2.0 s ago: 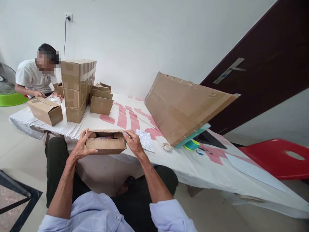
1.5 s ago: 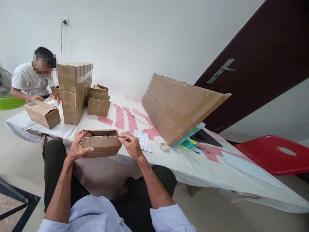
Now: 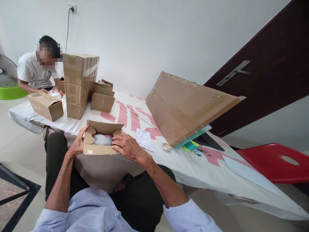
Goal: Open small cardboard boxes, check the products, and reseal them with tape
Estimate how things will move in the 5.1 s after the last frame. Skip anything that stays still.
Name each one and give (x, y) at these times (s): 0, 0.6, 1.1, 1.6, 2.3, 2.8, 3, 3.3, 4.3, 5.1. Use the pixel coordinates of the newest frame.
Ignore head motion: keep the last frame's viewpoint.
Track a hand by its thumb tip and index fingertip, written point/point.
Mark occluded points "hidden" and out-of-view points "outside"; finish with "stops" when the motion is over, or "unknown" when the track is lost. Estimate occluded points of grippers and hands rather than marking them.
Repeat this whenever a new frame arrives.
small cardboard box: (103, 139) (105, 138) (106, 138) (103, 138) (107, 119) (107, 119) (107, 119) (107, 119) (107, 119) (105, 123)
pack of wet wipes: (102, 140) (102, 140) (103, 142) (104, 131) (112, 137) (104, 131) (101, 138) (101, 141) (112, 118) (73, 95)
left hand: (94, 147)/(89, 126) (96, 149)/(90, 126) (98, 151)/(92, 126) (95, 145)/(89, 123) (101, 146)/(97, 119) (94, 128)/(87, 115) unknown
right hand: (112, 146)/(112, 149) (118, 143)/(121, 144) (108, 146)/(101, 140) (111, 136)/(108, 122) (120, 134)/(117, 121) (116, 135)/(110, 128) (112, 139)/(106, 135) (110, 142)/(105, 138) (128, 123)/(118, 112) (113, 126)/(114, 111)

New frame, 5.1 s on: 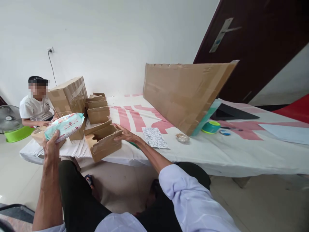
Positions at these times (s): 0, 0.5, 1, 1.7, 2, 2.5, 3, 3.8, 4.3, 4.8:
small cardboard box: (103, 141) (101, 145) (119, 141) (124, 142) (124, 141) (124, 142) (118, 138) (98, 121) (97, 121) (98, 118)
pack of wet wipes: (65, 127) hidden hidden (104, 119) (103, 119) (104, 117) (99, 118) hidden hidden hidden
right hand: (114, 140)/(110, 124) (112, 144)/(107, 125) (128, 151)/(130, 128) (133, 151)/(136, 130) (133, 150)/(137, 130) (132, 154)/(137, 131) (128, 148)/(131, 130) (105, 128)/(110, 116) (130, 146)/(128, 141) (137, 145)/(136, 144)

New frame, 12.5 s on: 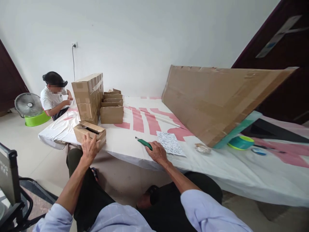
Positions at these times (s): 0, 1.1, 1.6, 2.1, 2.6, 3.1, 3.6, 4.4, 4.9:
small cardboard box with torn flap: (90, 135) (113, 143) (117, 146) (118, 146) (118, 146) stops
left hand: (98, 141)/(96, 136) (105, 143)/(100, 134) (112, 150)/(106, 137) (113, 150)/(108, 140) (114, 150)/(110, 140) (113, 149)/(110, 137) (113, 149)/(109, 136) stops
right hand: (147, 147)/(147, 145) (136, 132)/(134, 131) (119, 140)/(117, 136) (119, 135)/(121, 138) (119, 141)/(118, 135) (117, 134)/(118, 137) (122, 129)/(121, 132) (117, 130)/(115, 131) (116, 131)/(115, 133)

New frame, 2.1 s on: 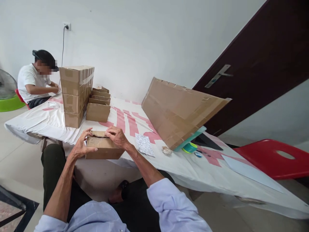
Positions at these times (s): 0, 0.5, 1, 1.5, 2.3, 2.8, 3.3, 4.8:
small cardboard box with torn flap: (105, 145) (105, 145) (105, 145) (107, 145) (106, 145) (105, 145) (106, 146) (109, 138)
roll of clear tape: (167, 151) (167, 151) (167, 151) (167, 151) (167, 151) (167, 151) (167, 151) (175, 143)
left hand: (97, 148)/(93, 138) (97, 148)/(94, 137) (97, 147)/(95, 135) (97, 147)/(94, 133) (99, 146)/(95, 131) (98, 146)/(95, 131) (97, 147)/(96, 134) (97, 140)/(94, 130)
right hand: (105, 133)/(105, 137) (104, 139)/(103, 133) (103, 132)/(103, 135) (108, 127)/(107, 130) (103, 128)/(101, 129) (102, 129)/(100, 131) (105, 128)/(105, 131) (176, 139)/(172, 140)

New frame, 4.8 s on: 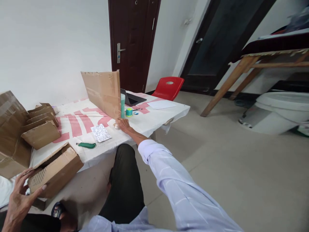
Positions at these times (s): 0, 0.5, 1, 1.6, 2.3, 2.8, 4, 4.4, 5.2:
small cardboard box with torn flap: (56, 170) (55, 171) (55, 171) (49, 165) (46, 170) (46, 170) (46, 170) (49, 166) (62, 166)
roll of clear tape: (117, 126) (117, 127) (118, 126) (119, 126) (82, 165) (67, 183) (87, 158) (113, 128) (107, 135)
left hand: (43, 183)/(36, 173) (43, 184)/(36, 174) (44, 183)/(36, 173) (40, 177)/(30, 167) (86, 173)/(82, 151) (80, 179)/(81, 169) (71, 173)/(62, 159) (33, 175)/(27, 172) (44, 181)/(41, 163)

